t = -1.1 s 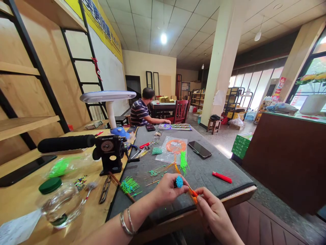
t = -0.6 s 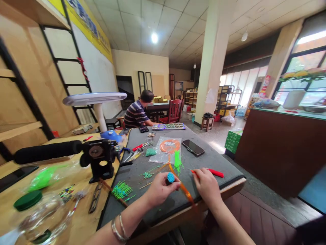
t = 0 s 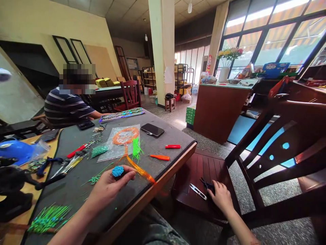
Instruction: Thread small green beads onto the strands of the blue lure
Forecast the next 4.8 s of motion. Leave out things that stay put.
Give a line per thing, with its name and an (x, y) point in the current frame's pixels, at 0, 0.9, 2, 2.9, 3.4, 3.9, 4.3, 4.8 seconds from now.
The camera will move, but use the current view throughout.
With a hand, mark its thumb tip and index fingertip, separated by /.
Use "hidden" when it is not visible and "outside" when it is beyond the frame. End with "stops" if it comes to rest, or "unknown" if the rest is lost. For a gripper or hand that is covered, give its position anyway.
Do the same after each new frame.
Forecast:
blue beaded lure: (118, 171) (123, 169) (124, 168) (134, 172) (133, 177) (142, 190) (124, 198) (124, 198)
dark-handled pliers: (208, 186) hidden hidden hidden hidden hidden (213, 194) (204, 196)
left hand: (136, 172)/(135, 174) (139, 168)/(139, 172) (139, 168)/(139, 172) (143, 177)/(144, 179) (141, 174)/(145, 167) (152, 187)/(153, 190) (142, 194)/(142, 196) (142, 193)/(142, 195)
right hand: (210, 186)/(212, 181) (175, 181)/(175, 171) (153, 182)/(148, 176) (156, 177)/(155, 179) (167, 190)/(167, 187) (186, 186)/(184, 180) (212, 189)/(214, 185) (200, 192)/(199, 192)

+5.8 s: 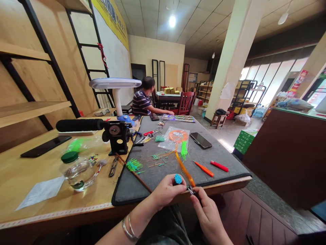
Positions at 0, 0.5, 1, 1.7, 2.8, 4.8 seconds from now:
blue beaded lure: (178, 179) (179, 180) (178, 182) (178, 178) (179, 173) (186, 169)
silver thread snips: (192, 191) (191, 192) (195, 190) (225, 226) (228, 231) hidden
red lighter: (220, 166) (220, 166) (220, 166) (220, 166) (217, 176) (199, 179)
left hand: (188, 188)/(185, 190) (189, 190)/(187, 191) (189, 187)/(189, 189) (189, 182)/(188, 185) (188, 176)/(188, 178) (193, 173)/(192, 175)
right hand: (191, 197)/(189, 196) (190, 197)/(188, 200) (196, 194)/(195, 202) (225, 225)/(224, 227) (215, 169)/(210, 175) (200, 168)/(197, 178)

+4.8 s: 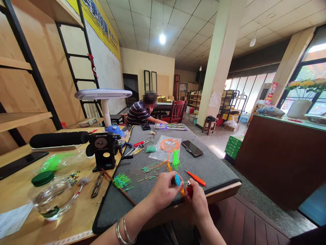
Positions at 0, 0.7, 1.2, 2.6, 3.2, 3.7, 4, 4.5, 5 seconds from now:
blue beaded lure: (177, 180) (170, 178) (169, 177) (168, 182) (168, 183) (168, 185) (168, 184) (166, 183) (164, 184)
red lighter: (190, 189) (208, 168) hidden (208, 176) stops
left hand: (183, 183)/(183, 186) (180, 183)/(178, 185) (176, 182)/(175, 176) (175, 185)/(176, 184) (174, 185)/(175, 185) (174, 189)/(172, 190) (172, 188)/(171, 190) (170, 190)/(170, 190) (170, 189)/(169, 191)
right hand: (191, 178)/(189, 188) (206, 169)/(207, 172) (196, 177)/(196, 169) (179, 184)/(176, 184) (179, 184)/(176, 186) (177, 186)/(174, 187) (175, 188)/(173, 187) stops

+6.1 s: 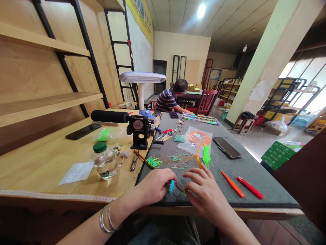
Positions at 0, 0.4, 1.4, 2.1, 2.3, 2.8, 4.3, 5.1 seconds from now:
blue beaded lure: (172, 186) (169, 186) (163, 170) (185, 151) (185, 139) (189, 151) (177, 141) (184, 150)
thin green strand: hidden hidden hidden hidden hidden hidden (206, 145) (202, 150)
left hand: (165, 186)/(177, 187) (178, 195)/(173, 186) (164, 171)/(169, 171) (180, 155)/(181, 156) (187, 146)/(184, 148) (196, 159)/(191, 159) (187, 144)/(183, 146) (196, 158)/(191, 161)
right hand: (189, 190)/(185, 192) (184, 186)/(179, 186) (195, 196)/(190, 194) (216, 189)/(214, 188) (221, 185)/(219, 184) (208, 171)/(203, 170) (204, 143)/(203, 142) (203, 139)/(201, 143)

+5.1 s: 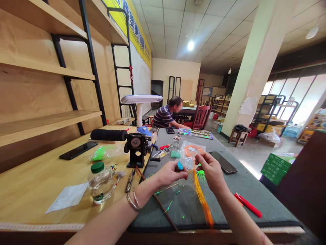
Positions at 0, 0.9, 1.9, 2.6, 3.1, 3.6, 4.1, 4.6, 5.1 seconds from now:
blue beaded lure: (180, 166) (170, 217) outside outside outside outside outside outside outside
red lighter: (248, 205) (248, 205) (245, 196) outside outside outside outside outside outside
thin green strand: (196, 166) (184, 201) (171, 237) (170, 232) (171, 232) (173, 233) (172, 232) (173, 232) (169, 233)
left hand: (191, 175)/(187, 178) (188, 231)/(184, 236) outside outside outside outside outside outside outside
right hand: (196, 154)/(195, 159) (211, 195)/(207, 189) (248, 198)/(244, 197) outside outside outside outside outside outside

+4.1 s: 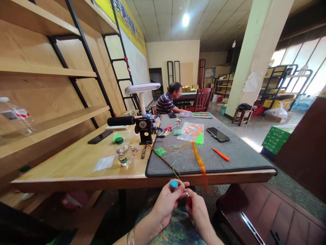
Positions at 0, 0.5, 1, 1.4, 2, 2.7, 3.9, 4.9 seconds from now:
blue beaded lure: (174, 184) (174, 184) (173, 184) (175, 187) (174, 188) (181, 189) (191, 148) (190, 149)
red lighter: (189, 200) (189, 200) (192, 201) (235, 168) (238, 157) (241, 159) stops
thin green strand: (176, 173) (176, 173) (174, 175) (177, 180) (178, 182) (181, 178) (194, 143) (200, 148)
left hand: (187, 184)/(184, 187) (187, 184)/(184, 187) (185, 184)/(183, 186) (183, 191)/(183, 192) (186, 192)/(185, 193) (192, 188)/(190, 192) (202, 152)/(198, 155) (200, 152)/(197, 154)
right hand: (186, 193)/(181, 201) (187, 194)/(181, 202) (192, 187)/(189, 209) (234, 169)/(232, 168) (234, 155)/(235, 153) (202, 178)/(202, 180) (222, 150)/(224, 153) (200, 147)/(200, 147)

